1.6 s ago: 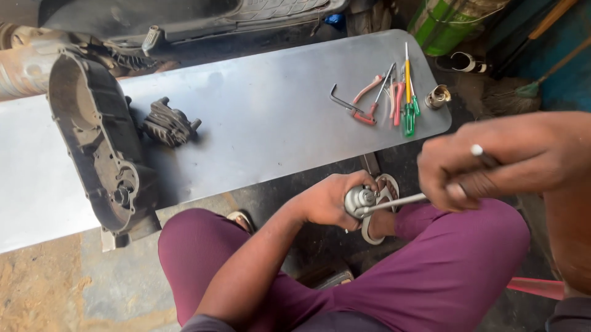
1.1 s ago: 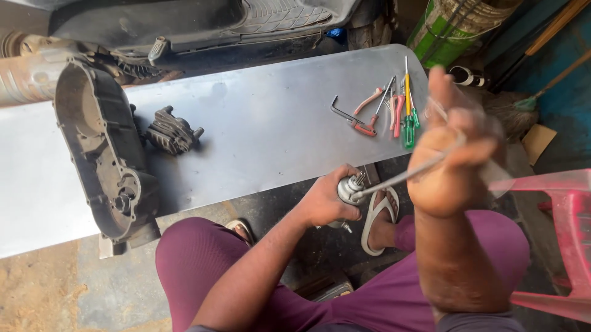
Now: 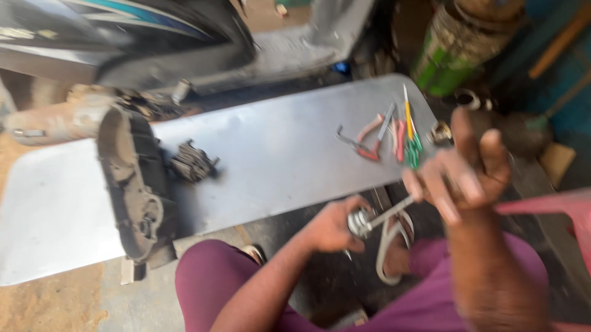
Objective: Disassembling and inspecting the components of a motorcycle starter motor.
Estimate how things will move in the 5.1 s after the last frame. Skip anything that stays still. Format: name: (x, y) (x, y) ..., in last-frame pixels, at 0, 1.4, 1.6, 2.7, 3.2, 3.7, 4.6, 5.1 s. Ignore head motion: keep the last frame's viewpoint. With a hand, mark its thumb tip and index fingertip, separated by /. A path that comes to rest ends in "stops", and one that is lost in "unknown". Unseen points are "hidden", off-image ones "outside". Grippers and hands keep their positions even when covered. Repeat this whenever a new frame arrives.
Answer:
T-handle socket wrench: (406, 203) (401, 151) (394, 170) (396, 164) (400, 167) (399, 161) (391, 142) (397, 137)
round silver motor front cap: (359, 222) (354, 210) (354, 216) (358, 222) (359, 222) (354, 218) (346, 201) (344, 200)
motor armature with splined shaft: hidden (361, 199) (363, 203) hidden hidden hidden (354, 188) (352, 188)
motor rear bracket with brush holder: hidden (334, 248) (337, 253) (341, 260) (341, 259) (335, 254) (336, 237) (334, 236)
left hand: (358, 246)/(365, 210) (356, 242)/(359, 204) (357, 248)/(360, 209) (361, 254)/(364, 216) (361, 256)/(364, 218) (357, 250)/(359, 213) (354, 228)/(351, 189) (353, 228)/(351, 189)
right hand: (488, 142)/(472, 147) (404, 149)/(403, 137) (407, 160)/(399, 141) (401, 168)/(398, 149) (407, 172)/(398, 149) (404, 168)/(396, 145) (391, 146)/(386, 120) (395, 143)/(392, 114)

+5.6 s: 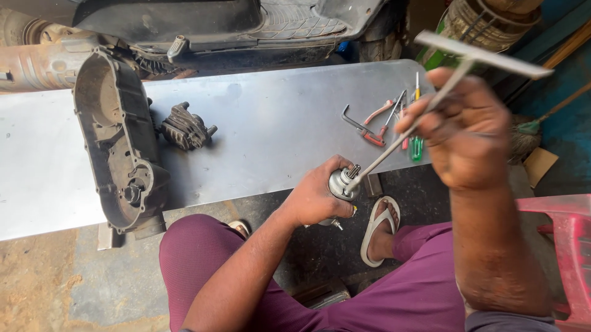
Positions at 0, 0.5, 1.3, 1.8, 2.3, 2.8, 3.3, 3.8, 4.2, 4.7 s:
T-handle socket wrench: (420, 118) (439, 187) (393, 214) (425, 191) (373, 184) (386, 184) (378, 199) (346, 166) (393, 163) (380, 182)
long motor bolt: hidden hidden hidden hidden hidden hidden (365, 164) (322, 146) (293, 145) (224, 143)
round silver motor front cap: (344, 184) (330, 175) (319, 169) (325, 168) (337, 181) (338, 184) (321, 173) (272, 144) (307, 171) (335, 203)
cylindrical metal motor housing: hidden (328, 201) (325, 199) (326, 199) (323, 195) (321, 192) (318, 188) (279, 171) hidden hidden
motor armature with splined shaft: (354, 172) (335, 160) (320, 153) (325, 151) (342, 172) (346, 173) (325, 160) (269, 128) (309, 160) (340, 199)
motor rear bracket with brush holder: (329, 220) (327, 217) (326, 212) (325, 210) hidden hidden hidden (284, 186) hidden hidden
left hand: (350, 212)/(350, 172) (343, 200)/(335, 165) (336, 190)/(327, 165) (338, 189)/(324, 159) (342, 203)/(336, 164) (341, 206)/(336, 169) (332, 197)/(323, 160) (294, 164)/(275, 131) (317, 198)/(315, 133) (329, 230)/(335, 135)
right hand: (430, 114)/(438, 74) (434, 186)/(466, 179) (387, 220)/(409, 218) (432, 208)/(441, 211) (348, 183)/(352, 172) (365, 175)/(369, 167) (388, 159)/(381, 158) (328, 153)/(333, 145) (390, 128)/(390, 119) (352, 195)/(362, 187)

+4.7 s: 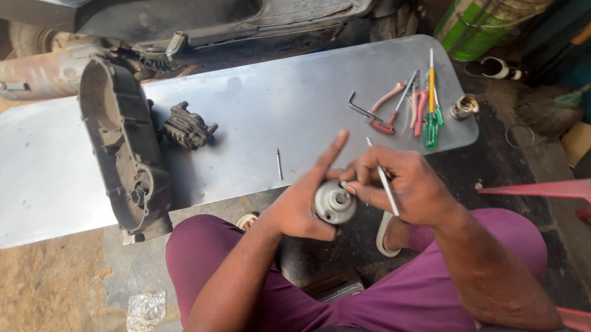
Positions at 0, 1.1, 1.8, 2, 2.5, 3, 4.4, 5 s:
T-handle socket wrench: (383, 180) (420, 149) (266, 169) (253, 159) (264, 151) (287, 158) (292, 153) (289, 203)
long motor bolt: hidden (386, 135) (277, 136) (259, 136) (226, 136) (226, 155) stops
round silver motor front cap: (335, 202) (344, 194) (127, 149) (140, 146) (152, 146) (186, 141) (216, 138) (270, 112)
cylindrical metal motor housing: hidden hidden (158, 151) (168, 149) (179, 150) (208, 154) (235, 156) (276, 141)
motor armature with splined shaft: (341, 197) (358, 192) (97, 143) (113, 138) (128, 138) (169, 128) (200, 123) (266, 89)
motor rear bracket with brush holder: hidden hidden (180, 166) (188, 162) (195, 164) (222, 172) (249, 176) (280, 175)
left hand: (330, 229)/(334, 129) (340, 228)/(356, 139) (159, 157)/(95, 112) (171, 152)/(110, 109) (186, 154)/(126, 108) (207, 158)/(173, 108) (237, 157)/(216, 109) (259, 154)/(275, 103)
right hand: (353, 193)/(364, 185) (425, 147)/(442, 140) (232, 173)/(228, 170) (215, 173)/(212, 169) (223, 163)/(223, 151) (285, 144)/(285, 133) (283, 154)/(291, 124) (281, 184)/(298, 153)

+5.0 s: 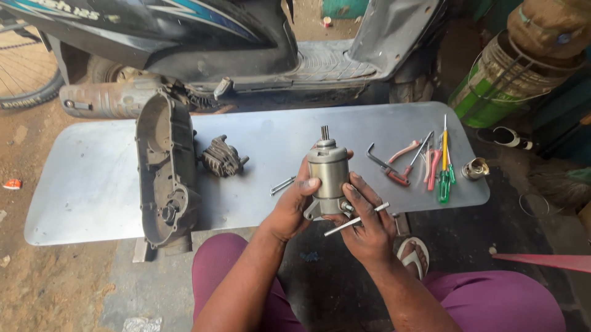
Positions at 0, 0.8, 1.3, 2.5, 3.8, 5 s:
T-handle socket wrench: (360, 219) (386, 165) (361, 159) stops
round silver motor front cap: (327, 151) (284, 136) (372, 191) (345, 185) (381, 149) (271, 151)
cylindrical metal motor housing: (328, 175) (286, 162) (346, 200) (296, 175) (282, 162) (218, 153)
motor armature with splined shaft: (325, 133) (281, 116) (389, 184) (304, 163) (291, 151) (219, 137)
motor rear bracket with brush holder: (329, 206) (288, 188) (326, 211) (275, 194) (265, 179) (216, 179)
left hand: (316, 184)/(328, 145) (270, 172)/(284, 139) (326, 199)/(342, 176) (283, 182)/(291, 152) (271, 172)/(277, 141) (193, 158)/(207, 129)
right hand: (326, 214)/(348, 188) (350, 168)/(350, 158) (381, 192)/(361, 159) (342, 201)/(343, 174) (573, 227)/(584, 294) (273, 164)/(271, 143)

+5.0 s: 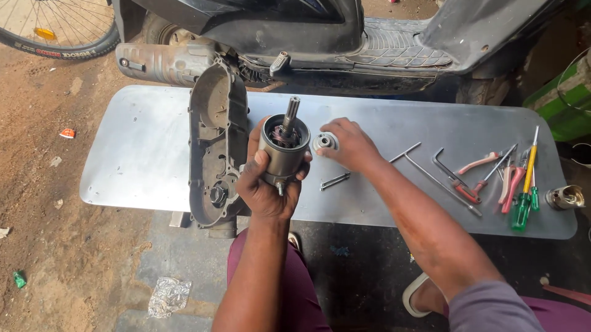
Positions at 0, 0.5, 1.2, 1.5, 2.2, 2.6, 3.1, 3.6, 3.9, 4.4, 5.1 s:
round silver motor front cap: (325, 143) (342, 170) (329, 151) stops
cylindrical metal motor housing: (283, 150) (315, 161) (410, 208) (418, 219) (413, 221) (422, 218) (433, 227) (431, 229) (435, 227) (444, 228) (465, 227)
motor armature with splined shaft: (286, 132) (325, 147) (434, 206) (446, 223) (444, 225) (456, 222) (467, 231) (447, 226) (435, 223) (416, 219) (418, 215)
motor rear bracket with brush holder: (278, 179) (298, 187) (383, 212) (387, 215) (386, 214) (397, 218) (402, 221) (399, 225) (398, 218) (400, 217) (388, 209)
left hand: (258, 154)/(272, 120) (291, 169)/(306, 131) (399, 208)/(408, 185) (407, 216)/(404, 191) (411, 228)/(407, 195) (417, 240)/(413, 203) (422, 242)/(417, 207) (426, 243)/(419, 214) (427, 238)/(418, 210) (432, 238)/(420, 217) (418, 230)/(419, 205)
right hand: (325, 158)/(325, 134) (339, 174)/(341, 164) (480, 192)/(427, 180) (493, 211)/(431, 194) (459, 213)/(420, 200) (459, 185)/(425, 199) (478, 176)/(433, 205) (451, 189)/(428, 208) (444, 191)/(433, 208) (454, 189)/(425, 209) (472, 183)/(444, 204)

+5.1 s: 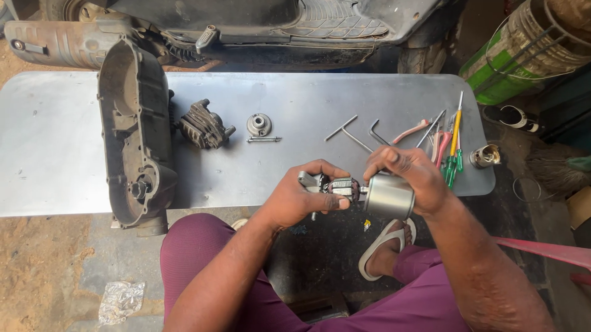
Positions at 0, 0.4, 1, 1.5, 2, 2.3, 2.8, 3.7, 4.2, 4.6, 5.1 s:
cylindrical metal motor housing: (389, 196) (424, 162) (310, 143) stops
motor armature with splined shaft: (344, 189) (312, 151) (227, 131) (290, 176) (335, 213) (345, 222) (345, 218) (330, 210) (341, 212) (350, 214) (367, 207)
motor rear bracket with brush holder: (316, 186) (287, 170) (229, 164) (268, 186) (316, 210) (323, 213) (322, 213) (310, 207) (318, 211) (326, 215) (325, 204)
left hand: (343, 205)/(346, 179) (310, 168)/(311, 146) (198, 141)/(221, 116) (245, 156)/(283, 155) (296, 173)/(329, 188) (315, 177)/(338, 194) (315, 179)/(338, 195) (296, 174)/(323, 187) (306, 177)/(330, 190) (327, 187)/(340, 194) (325, 179)/(344, 189)
right hand: (391, 153)/(369, 176) (442, 126)/(409, 143) (304, 158)/(305, 132) (316, 197)/(305, 134) (336, 236)/(342, 201) (339, 240)/(344, 208) (337, 239)/(342, 196) (316, 254)/(315, 220) (349, 239)/(372, 185) (348, 233)/(356, 197) (363, 225)/(376, 189)

